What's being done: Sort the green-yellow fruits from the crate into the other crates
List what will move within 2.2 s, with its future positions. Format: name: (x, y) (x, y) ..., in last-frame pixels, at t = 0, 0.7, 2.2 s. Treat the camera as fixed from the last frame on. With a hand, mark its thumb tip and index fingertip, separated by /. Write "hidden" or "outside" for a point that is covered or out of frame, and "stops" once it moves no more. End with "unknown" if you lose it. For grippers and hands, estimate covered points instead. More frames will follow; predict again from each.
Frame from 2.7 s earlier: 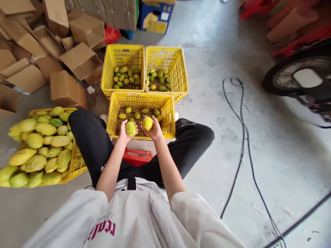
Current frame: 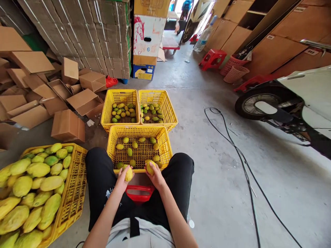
left hand: (129, 166)/(128, 167) (130, 167)/(128, 167) (133, 167)/(135, 167)
right hand: (149, 162)/(150, 163) (149, 161)/(147, 164) (147, 160)/(144, 168)

